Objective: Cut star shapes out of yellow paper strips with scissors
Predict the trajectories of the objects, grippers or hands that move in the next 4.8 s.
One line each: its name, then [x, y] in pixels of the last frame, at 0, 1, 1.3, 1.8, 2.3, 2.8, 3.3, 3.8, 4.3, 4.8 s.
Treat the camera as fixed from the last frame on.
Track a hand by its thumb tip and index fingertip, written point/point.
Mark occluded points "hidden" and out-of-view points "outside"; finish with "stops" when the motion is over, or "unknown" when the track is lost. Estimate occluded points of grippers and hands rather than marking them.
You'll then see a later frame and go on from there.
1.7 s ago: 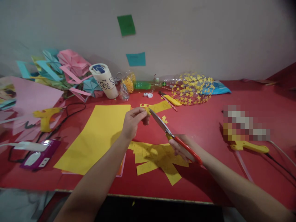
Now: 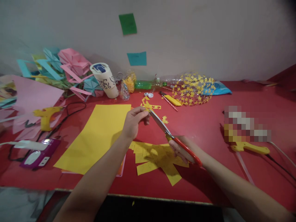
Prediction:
red-handled scissors: [171, 136] [171, 137] [171, 136] [171, 137] [172, 137] [172, 137] [171, 136] [187, 119] [186, 119] [198, 115]
yellow paper strip with star cutouts: [148, 106] [149, 110] [156, 111] [160, 113] [160, 112] [159, 113] [159, 112] [167, 125] [172, 124] [176, 116]
left hand: [148, 112]/[147, 116] [146, 112]/[145, 115] [147, 112]/[147, 116] [150, 115]/[147, 118] [150, 115]/[147, 118] [149, 115]/[146, 119] [148, 115]/[145, 119] [160, 125]/[157, 127] [162, 121]/[159, 125] [162, 121]/[158, 124]
right hand: [163, 141]/[178, 149] [162, 142]/[177, 149] [163, 142]/[177, 149] [164, 143]/[177, 149] [164, 142]/[178, 150] [163, 143]/[178, 149] [163, 142]/[177, 148] [173, 124]/[180, 132] [176, 127]/[185, 132] [182, 122]/[189, 127]

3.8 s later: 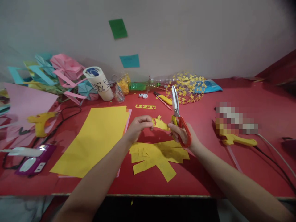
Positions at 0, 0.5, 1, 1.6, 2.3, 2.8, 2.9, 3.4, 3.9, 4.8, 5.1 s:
red-handled scissors: [179, 118] [178, 117] [188, 113] [176, 120] [172, 124] [166, 129] [166, 131] stops
yellow paper strip with star cutouts: [160, 124] [165, 123] [169, 115] [161, 125] [157, 122] [139, 110] [140, 110] [142, 109] stops
left hand: [153, 124]/[151, 127] [155, 121]/[152, 125] [156, 121]/[153, 124] [162, 125]/[160, 134] [161, 127]/[158, 131] [141, 114]/[142, 114] [141, 114]/[142, 114] [143, 115]/[140, 118] stops
right hand: [166, 123]/[173, 130] [169, 126]/[178, 129] [175, 121]/[182, 125] [165, 127]/[174, 132] [164, 132]/[169, 135] [159, 137]/[171, 139] [158, 139]/[172, 141] [158, 140]/[173, 144] [157, 140]/[168, 146] [158, 142]/[168, 146] [157, 142]/[168, 146]

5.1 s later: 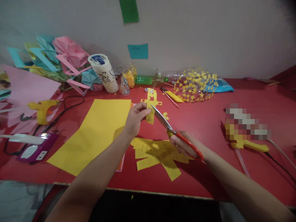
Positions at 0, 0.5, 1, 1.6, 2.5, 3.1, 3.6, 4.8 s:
left hand: [151, 110]/[146, 112] [151, 110]/[146, 112] [151, 110]/[146, 112] [150, 109]/[148, 115] [152, 110]/[149, 116] [152, 110]/[148, 116] [148, 105]/[146, 107] [152, 104]/[152, 113]

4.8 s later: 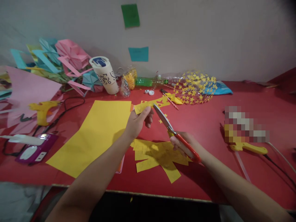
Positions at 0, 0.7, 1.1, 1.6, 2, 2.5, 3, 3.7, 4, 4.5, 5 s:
left hand: [152, 106]/[152, 115] [150, 108]/[150, 116] [150, 108]/[151, 116] [150, 108]/[151, 115] [150, 108]/[151, 115] [150, 108]/[150, 115] [149, 110]/[148, 114] [152, 111]/[150, 117] [152, 111]/[150, 117] [151, 112]/[149, 116] [150, 110]/[147, 114]

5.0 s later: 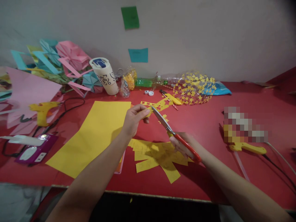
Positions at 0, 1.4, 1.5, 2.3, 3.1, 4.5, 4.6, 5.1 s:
yellow paper strip with star cutouts: [156, 107] [146, 106] [147, 106] [147, 107] [147, 108] [153, 113] stops
left hand: [150, 110]/[146, 114] [148, 107]/[147, 114] [149, 108]/[148, 115] [149, 109]/[147, 115] [149, 111]/[148, 115] [153, 113]/[151, 119] stops

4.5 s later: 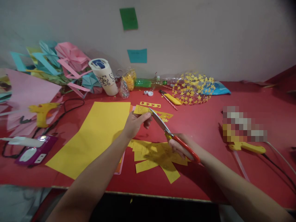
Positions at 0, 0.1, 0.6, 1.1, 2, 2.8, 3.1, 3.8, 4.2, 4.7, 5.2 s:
yellow paper strip with star cutouts: [152, 113] [152, 113] [153, 113] [153, 113] [147, 106] [150, 106] [151, 105] [150, 106] [150, 106] [149, 107] [149, 109]
left hand: [152, 113]/[150, 119] [152, 113]/[150, 119] [151, 113]/[151, 120] [150, 113]/[151, 120] [150, 110]/[149, 115] [146, 109]/[147, 114] [146, 109]/[147, 114] [146, 109]/[147, 114] [146, 109]/[146, 114] [146, 109]/[144, 113] [149, 112]/[146, 118]

